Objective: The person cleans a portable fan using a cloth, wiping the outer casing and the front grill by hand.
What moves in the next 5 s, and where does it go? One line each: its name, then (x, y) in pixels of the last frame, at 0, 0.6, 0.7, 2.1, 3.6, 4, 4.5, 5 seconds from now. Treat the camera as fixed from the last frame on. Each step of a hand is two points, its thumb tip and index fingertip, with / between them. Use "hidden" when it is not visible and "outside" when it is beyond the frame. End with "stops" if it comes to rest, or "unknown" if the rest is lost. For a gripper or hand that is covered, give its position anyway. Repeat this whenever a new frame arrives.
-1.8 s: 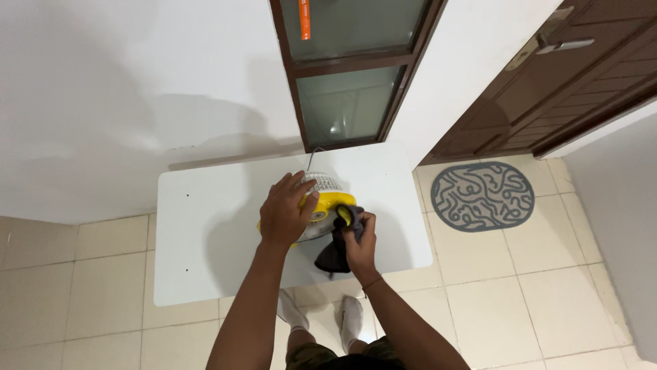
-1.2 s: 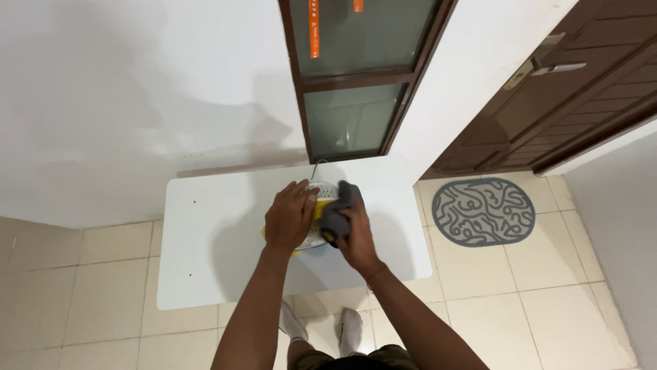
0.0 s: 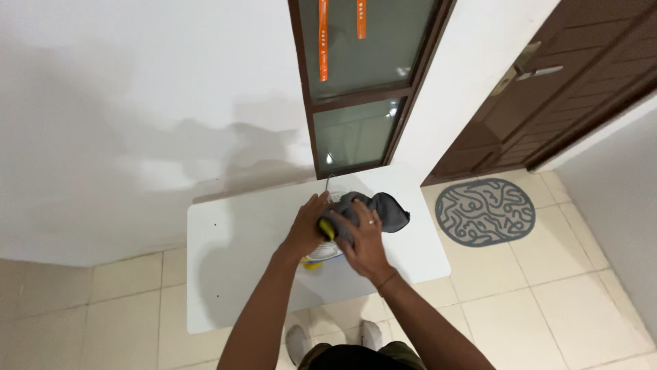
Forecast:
yellow and blue portable fan: (328, 231) (331, 227) (330, 227) (293, 226) (286, 234) stops
dark gray and yellow cloth: (359, 215) (370, 235) (368, 228) (339, 252) (325, 229) (325, 246) (311, 267) (320, 240)
left hand: (331, 231)/(333, 202) (334, 216)/(339, 207) (334, 215)/(340, 206) (267, 225)/(263, 211) (272, 239)/(261, 237) (270, 238)/(258, 236) (272, 238)/(259, 235) (275, 240)/(252, 235)
right hand: (338, 243)/(332, 213) (376, 227)/(369, 224) (365, 229)/(368, 222) (336, 245)/(341, 240) (313, 224)/(319, 207) (318, 246)/(326, 230) (300, 275)/(302, 260) (316, 219)/(318, 202)

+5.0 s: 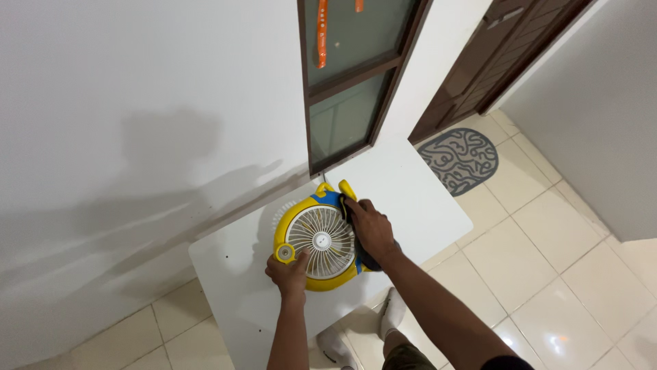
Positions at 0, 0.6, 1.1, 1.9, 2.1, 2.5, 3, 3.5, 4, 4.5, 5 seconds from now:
yellow and blue portable fan: (319, 242) (320, 242) (319, 239) (317, 242) (318, 242) (318, 239) (325, 242) (334, 241) (342, 246) (346, 239) (346, 242)
dark gray and yellow cloth: (364, 235) (372, 242) (381, 261) (364, 226) (361, 229) (376, 249) (396, 283) (387, 247) (368, 222) (381, 240) (383, 244)
left hand: (308, 251)/(277, 254) (308, 251)/(286, 253) (307, 250)/(282, 252) (306, 252)/(277, 252) (306, 251)/(281, 251) (306, 249)/(287, 250) (311, 249)/(288, 247) (322, 236)/(301, 202) (346, 256)/(341, 216) (361, 248)/(348, 219) (355, 248)/(339, 204)
right hand: (352, 216)/(348, 198) (357, 223)/(359, 210) (363, 247)/(365, 236) (346, 210)/(344, 193) (348, 211)/(347, 194) (370, 239)/(370, 224) (387, 268)/(384, 260) (392, 231)/(393, 217) (368, 223)/(365, 203) (380, 242)/(385, 223) (380, 240)/(383, 220)

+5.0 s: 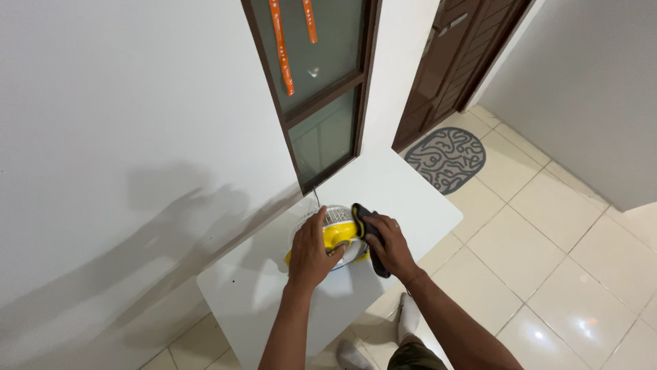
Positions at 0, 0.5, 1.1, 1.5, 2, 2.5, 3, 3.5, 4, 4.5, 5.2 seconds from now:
yellow and blue portable fan: (331, 238) (320, 249) (320, 253) (320, 253) (320, 253) (320, 253) (320, 253) (313, 241) (329, 234) (333, 239) (323, 244)
dark gray and yellow cloth: (372, 237) (344, 236) (315, 268) (324, 275) (317, 283) (325, 284) (327, 247) (335, 242) (351, 255) (362, 270) (382, 239)
left hand: (345, 244)/(323, 206) (318, 230)/(298, 202) (308, 242)/(304, 237) (307, 263)/(304, 249) (302, 280)/(301, 270) (292, 288)/(290, 277) (295, 236)/(294, 218) (305, 239)/(303, 227) (301, 243)/(297, 230) (301, 244)/(297, 229) (389, 288)/(363, 256)
right hand: (368, 234)/(368, 214) (338, 218)/(332, 206) (350, 245)/(340, 230) (341, 266)/(325, 250) (330, 284)/(322, 270) (343, 263)/(337, 254) (330, 232)/(329, 207) (346, 229)/(345, 215) (364, 240)/(369, 221) (373, 259)/(373, 245) (382, 242)/(381, 229)

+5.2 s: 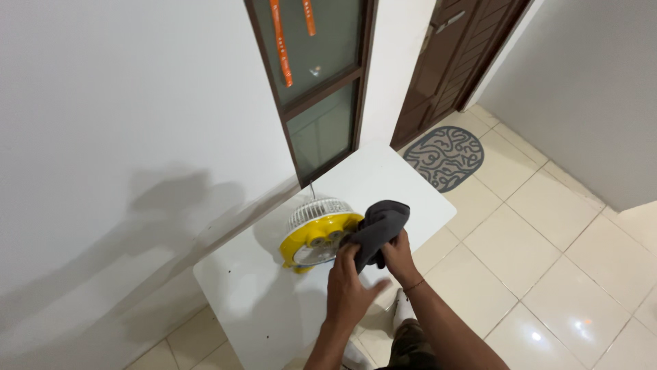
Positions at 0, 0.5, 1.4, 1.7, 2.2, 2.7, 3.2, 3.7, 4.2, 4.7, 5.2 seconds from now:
yellow and blue portable fan: (319, 235) (322, 232) (326, 227) (316, 226) (353, 221) (351, 227) (352, 220) (350, 215) (348, 217) (350, 215) (352, 203)
dark gray and yellow cloth: (377, 232) (320, 236) (304, 233) (295, 253) (330, 222) (348, 240) (334, 218) (315, 218) (328, 241) (319, 255) (338, 245)
left hand: (383, 279)/(358, 247) (272, 241)/(268, 231) (296, 240)/(289, 227) (276, 260)/(281, 247) (342, 221)/(321, 208) (362, 247)/(340, 233) (347, 211)/(325, 199) (312, 218)/(300, 208) (331, 251)/(313, 241) (287, 262)/(298, 246) (323, 231)/(322, 221)
right hand: (377, 235)/(377, 223) (343, 210)/(354, 194) (337, 225)/(330, 201) (333, 238)/(328, 209) (365, 187)/(371, 192) (381, 191)/(383, 205) (378, 194)/(384, 204) (376, 190)/(382, 202) (377, 190)/(381, 204) (380, 193)/(384, 205) (367, 199)/(359, 202)

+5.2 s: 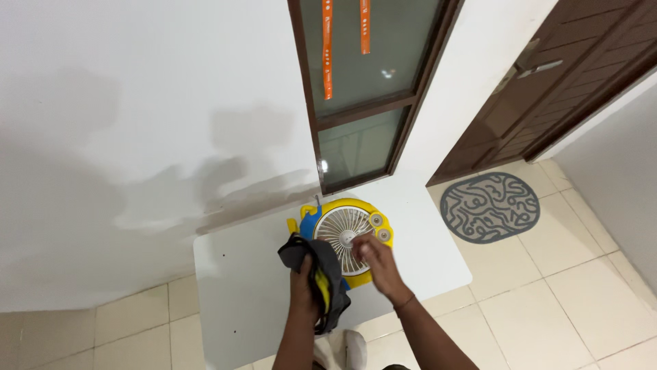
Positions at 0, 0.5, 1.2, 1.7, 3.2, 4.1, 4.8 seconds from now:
dark gray and yellow cloth: (319, 277) (348, 283) (343, 279) (348, 284) (371, 249) (332, 221) (345, 242)
left hand: (308, 259)/(314, 247) (311, 258)/(270, 236) (323, 271)/(320, 262) (302, 261)/(299, 267) (307, 271)/(311, 273) (307, 268)/(311, 271) (314, 269)/(309, 271)
right hand: (364, 243)/(357, 241) (353, 275)/(343, 266) (369, 280)/(362, 265) (382, 258)/(381, 256) (385, 245)/(386, 223) (308, 245)/(299, 218) (330, 283)/(317, 267)

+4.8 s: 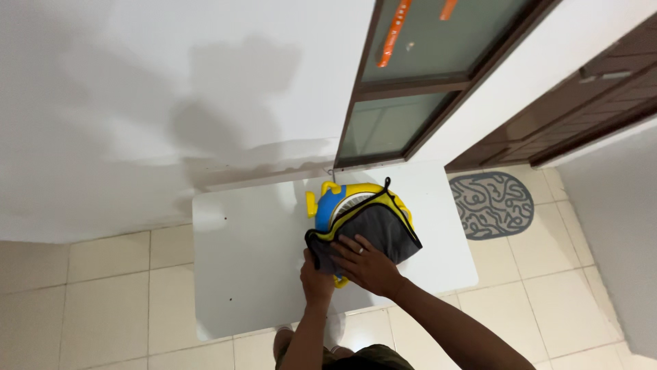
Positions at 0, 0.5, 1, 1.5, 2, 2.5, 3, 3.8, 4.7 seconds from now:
yellow and blue portable fan: (359, 225) (365, 229) (363, 232) (364, 234) (364, 235) (362, 229) (363, 232) (377, 244) (377, 244)
dark gray and yellow cloth: (366, 232) (388, 255) (412, 229) (383, 204) (355, 211) (365, 228) (381, 245) (407, 275) (375, 290)
left hand: (326, 254)/(319, 254) (317, 250)/(319, 251) (316, 250)/(318, 252) (317, 252)/(319, 255) (318, 251)/(318, 254) (327, 257)/(317, 254) (316, 251)/(318, 252) (393, 278)/(374, 232) (359, 280)/(343, 271)
right hand: (344, 272)/(333, 254) (386, 286)/(376, 268) (401, 250)/(407, 228) (354, 206)/(353, 182) (323, 242)/(316, 220) (347, 271)/(334, 258) (376, 289)/(370, 278) (442, 253)/(411, 240) (417, 265)/(416, 256)

